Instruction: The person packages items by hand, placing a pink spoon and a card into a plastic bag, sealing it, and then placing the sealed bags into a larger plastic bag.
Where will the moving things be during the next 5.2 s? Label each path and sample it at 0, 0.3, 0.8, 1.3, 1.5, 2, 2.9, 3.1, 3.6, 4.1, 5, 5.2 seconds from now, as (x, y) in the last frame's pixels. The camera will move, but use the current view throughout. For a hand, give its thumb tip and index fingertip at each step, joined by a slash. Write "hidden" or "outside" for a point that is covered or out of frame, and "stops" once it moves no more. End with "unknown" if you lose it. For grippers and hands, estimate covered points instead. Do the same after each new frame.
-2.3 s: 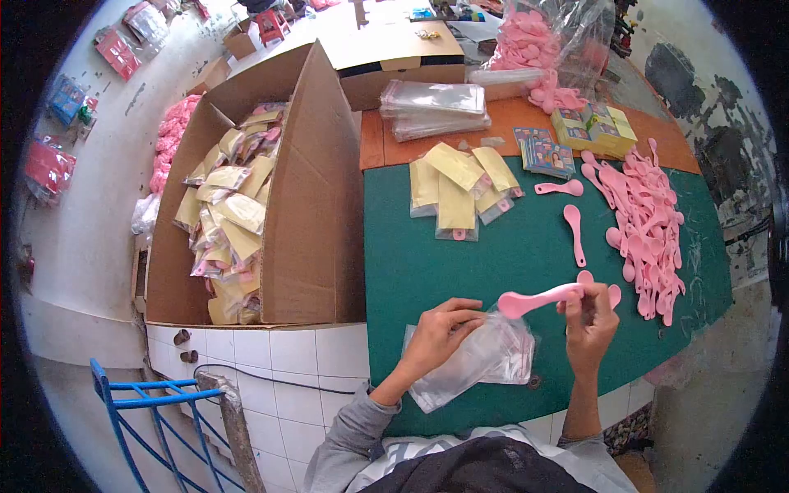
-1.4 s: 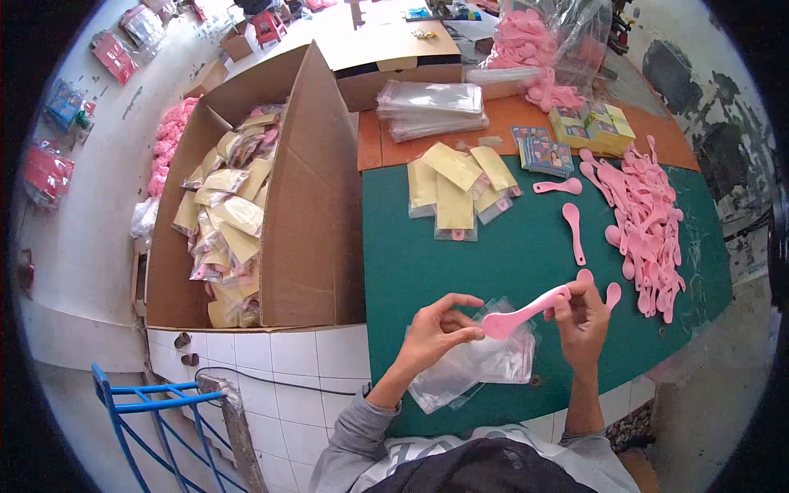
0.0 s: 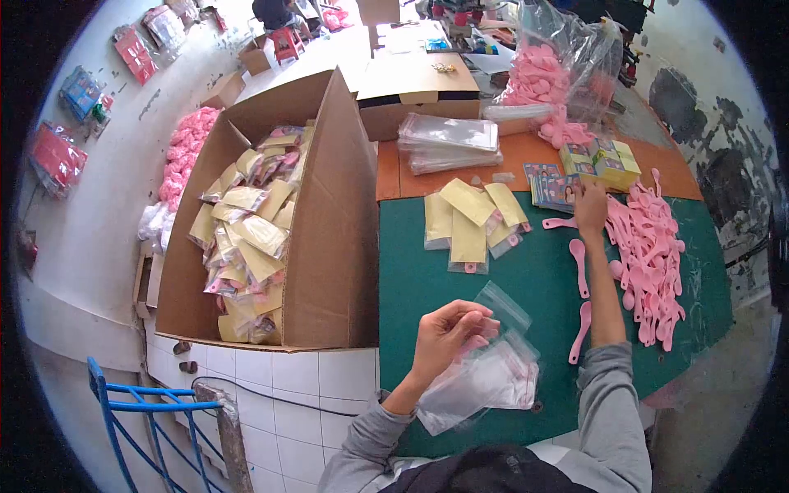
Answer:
pink plastic spoon: (469, 341) (471, 343) (469, 346) (494, 325) (499, 333) (506, 319) (508, 301) (507, 303) (509, 310) (502, 321) (510, 334) (511, 335)
picture card with yellow back: (558, 191) (518, 300) (523, 305) (503, 317) (510, 313) (496, 305) (509, 271) (509, 273) (507, 278) (502, 288) (496, 302) (495, 302)
small clear plastic bag: (481, 330) (483, 338) (485, 341) (501, 329) (507, 323) (501, 310) (506, 283) (506, 283) (505, 290) (499, 299) (498, 310) (497, 310)
left hand: (477, 311)/(486, 314) (482, 310)/(489, 307) (482, 315)/(489, 311) (511, 323)/(504, 280) (504, 340)/(502, 288) (485, 324)/(469, 271) (465, 326)/(468, 293) (472, 331)/(468, 292) (478, 330)/(462, 291) (481, 332)/(480, 308) (491, 344)/(485, 336) (489, 342)/(482, 336)
right hand: (573, 186)/(582, 188) (552, 279)/(549, 271) (552, 298)/(554, 289) (521, 330)/(520, 317) (522, 317)/(531, 313) (527, 301)/(531, 296) (477, 337)/(483, 324) (480, 340)/(486, 328) (486, 345)/(491, 338) (625, 276)/(626, 265) (518, 337)/(521, 338) (519, 331)/(521, 333)

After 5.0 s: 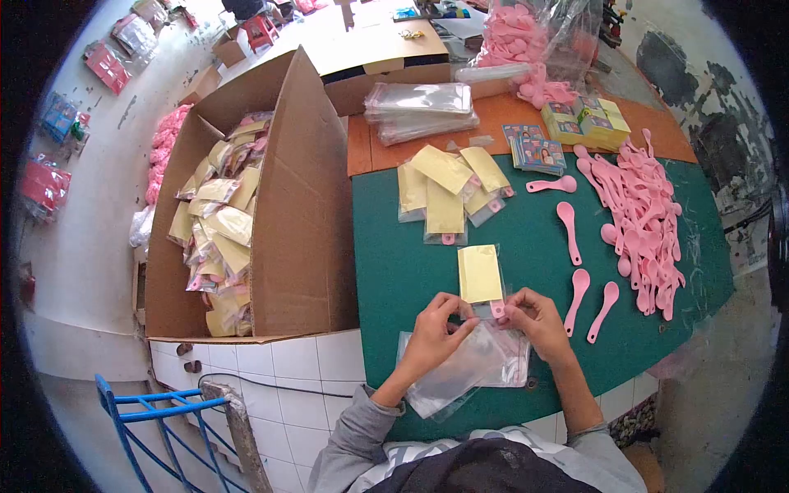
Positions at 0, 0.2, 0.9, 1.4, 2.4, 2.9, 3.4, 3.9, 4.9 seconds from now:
pink plastic spoon: (497, 307) (498, 308) (497, 259) (456, 163) stops
pink plastic spoon: (570, 230) (570, 230) (570, 230) (563, 242) (510, 298) (498, 310) (457, 333) (450, 334) (470, 336)
pink plastic spoon: (577, 299) (577, 299) (577, 299) (576, 315) stops
picture card with yellow back: (480, 274) (479, 273) (472, 221) (440, 148) stops
picture card with yellow back: hidden hidden hidden hidden hidden hidden hidden (530, 173) (487, 323)
small clear plastic bag: (481, 282) (481, 282) (474, 230) (441, 154) stops
small clear plastic bag: hidden hidden (457, 367) (460, 370) (461, 360) (471, 336) (472, 313) (460, 316) (482, 335)
left hand: (476, 320)/(468, 311) (474, 317)/(466, 311) (462, 273)/(460, 237) (482, 333)/(478, 317) (478, 327)/(473, 300) (477, 315)/(486, 308) (463, 304)/(485, 301) (457, 301)/(476, 302) (463, 343)/(459, 280)
right hand: (504, 310)/(508, 311) (505, 304)/(508, 306) (518, 290)/(523, 254) (584, 258)/(586, 250) (536, 277)/(538, 262) (520, 289)/(527, 275) (539, 155)/(545, 157) (554, 172)/(552, 166) (510, 324)/(526, 314)

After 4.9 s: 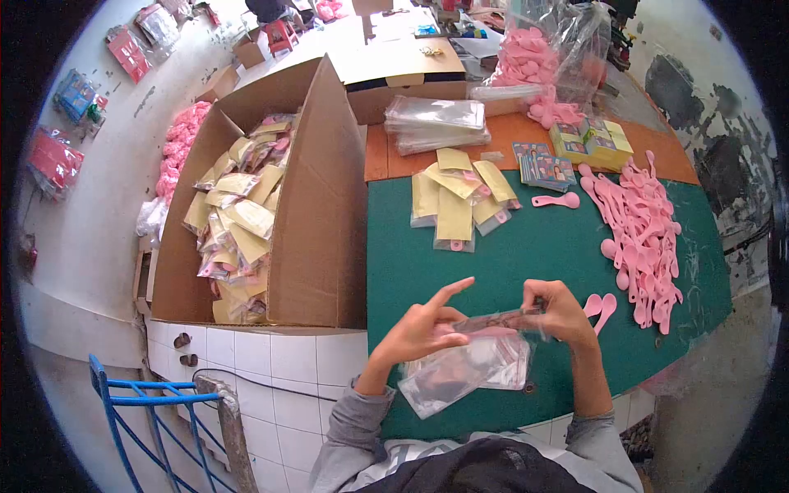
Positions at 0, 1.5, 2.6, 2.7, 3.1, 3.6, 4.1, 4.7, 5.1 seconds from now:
pink plastic spoon: (475, 333) hidden (489, 330) (491, 329) (492, 326) (487, 328) (486, 330) (455, 245) (455, 245)
pink plastic spoon: (592, 307) (592, 307) (592, 307) (592, 307) (592, 307) (592, 307) (592, 307) (568, 321) (549, 310)
picture card with yellow back: (491, 322) (478, 279) (474, 296) (475, 297) (475, 295) (474, 296) (474, 297) (449, 211) (449, 211)
small clear plastic bag: (487, 327) (477, 288) (475, 303) (476, 304) (476, 301) (474, 301) (474, 302) (450, 216) (450, 216)
left hand: (468, 340)/(466, 280) (457, 345)/(453, 292) (458, 350)/(480, 333) (461, 355)/(474, 326) (464, 336)/(462, 329) (462, 327)/(455, 315) (461, 325)/(455, 295) (482, 335)/(474, 317) (481, 332)/(478, 322)
right hand: (513, 323)/(528, 315) (465, 348)/(473, 336) (496, 346)/(498, 327) (499, 344)/(501, 331) (497, 324)/(498, 325) (495, 321)/(503, 319) (493, 326)/(493, 302) (575, 330)/(569, 317) (566, 305)/(563, 292)

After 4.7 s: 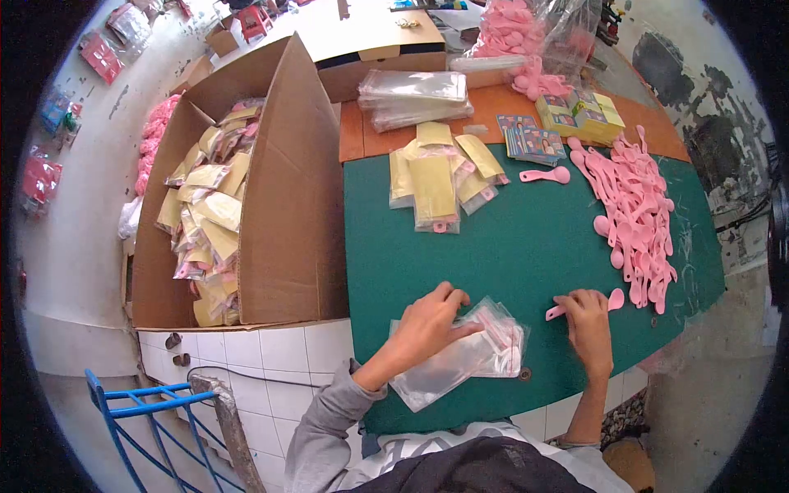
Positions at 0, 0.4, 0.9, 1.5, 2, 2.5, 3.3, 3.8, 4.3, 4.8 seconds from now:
pink plastic spoon: (565, 307) (546, 298) (525, 309) (512, 309) (491, 310) (454, 319) (459, 317) (467, 321) (467, 335) (453, 331)
picture card with yellow back: hidden hidden hidden hidden hidden (535, 144) (515, 267) (516, 299) (495, 314) (491, 308)
small clear plastic bag: (446, 361) (449, 360) (443, 357) (450, 352) (462, 327) (464, 309) (467, 305) (472, 316) (475, 325) (476, 316)
left hand: (472, 323)/(462, 304) (471, 320)/(468, 309) (469, 325)/(461, 316) (471, 324)/(468, 304) (467, 293)/(474, 280) (458, 292)/(480, 286) (460, 282)/(477, 280) (470, 302)/(480, 297) (480, 309)/(487, 291) (472, 319)/(486, 301)
right hand: (571, 314)/(563, 299) (562, 290)/(558, 276) (539, 296)/(544, 285) (534, 298)/(543, 279) (504, 292)/(527, 265) (552, 136)/(551, 139) (551, 254)/(548, 238) (551, 284)/(541, 276) (518, 306)/(516, 293) (522, 299)/(527, 286)

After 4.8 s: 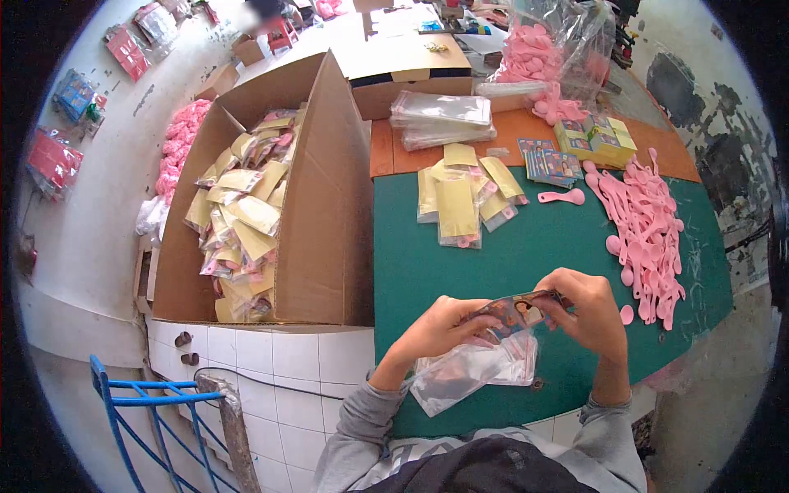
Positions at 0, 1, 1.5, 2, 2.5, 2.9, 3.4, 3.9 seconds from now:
pink plastic spoon: (475, 335) (480, 337) (482, 339) (480, 336) (477, 334) (474, 332) (487, 327) (494, 339)
picture card with yellow back: (512, 313) (499, 309) (488, 323) (462, 296) (460, 298) (462, 300) (468, 297) (472, 309)
small clear plastic bag: (496, 323) (496, 318) (489, 329) (461, 306) (460, 307) (461, 309) (469, 306) (473, 315)
left hand: (493, 325)/(506, 309) (511, 312)/(491, 247) (454, 338)/(457, 282) (454, 344)/(440, 301) (443, 351)/(435, 310) (445, 351)/(432, 298) (457, 356)/(480, 348) (465, 363)/(458, 354)
right hand: (539, 305)/(544, 293) (514, 320)/(511, 313) (512, 324)/(524, 320) (481, 360)/(479, 332) (459, 368)/(463, 355) (482, 404)/(485, 392) (504, 352)/(505, 318) (495, 349)/(501, 345)

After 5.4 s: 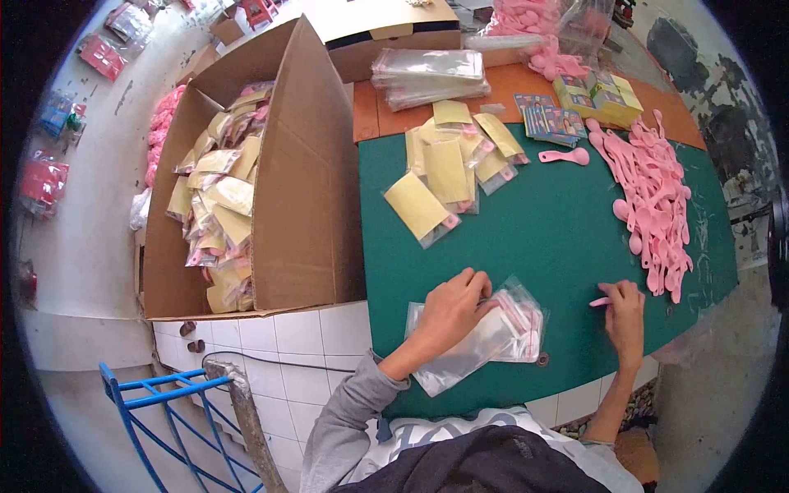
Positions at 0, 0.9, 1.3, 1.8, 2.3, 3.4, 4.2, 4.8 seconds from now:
pink plastic spoon: (607, 299) (531, 289) (523, 292) (484, 316) (454, 319) (486, 326) (476, 326) hidden
picture card with yellow back: hidden hidden hidden hidden (555, 123) (517, 302) (480, 309) (470, 268)
small clear plastic bag: (466, 345) (465, 336) (465, 330) (483, 311) (459, 306) (487, 315) (479, 316) (472, 280)
left hand: (496, 303)/(483, 292) (479, 306)/(480, 287) (479, 292)/(483, 282) (478, 283)/(499, 287) (440, 284)/(462, 286) (491, 299)/(502, 281) (453, 328)/(440, 265) (462, 333)/(443, 286)
right hand: (614, 307)/(607, 289) (559, 270)/(564, 256) (538, 278)/(544, 261) (543, 308)/(524, 283) (578, 114)/(590, 123) (541, 300)/(532, 286) (518, 318)/(527, 313) (487, 347)/(486, 326)

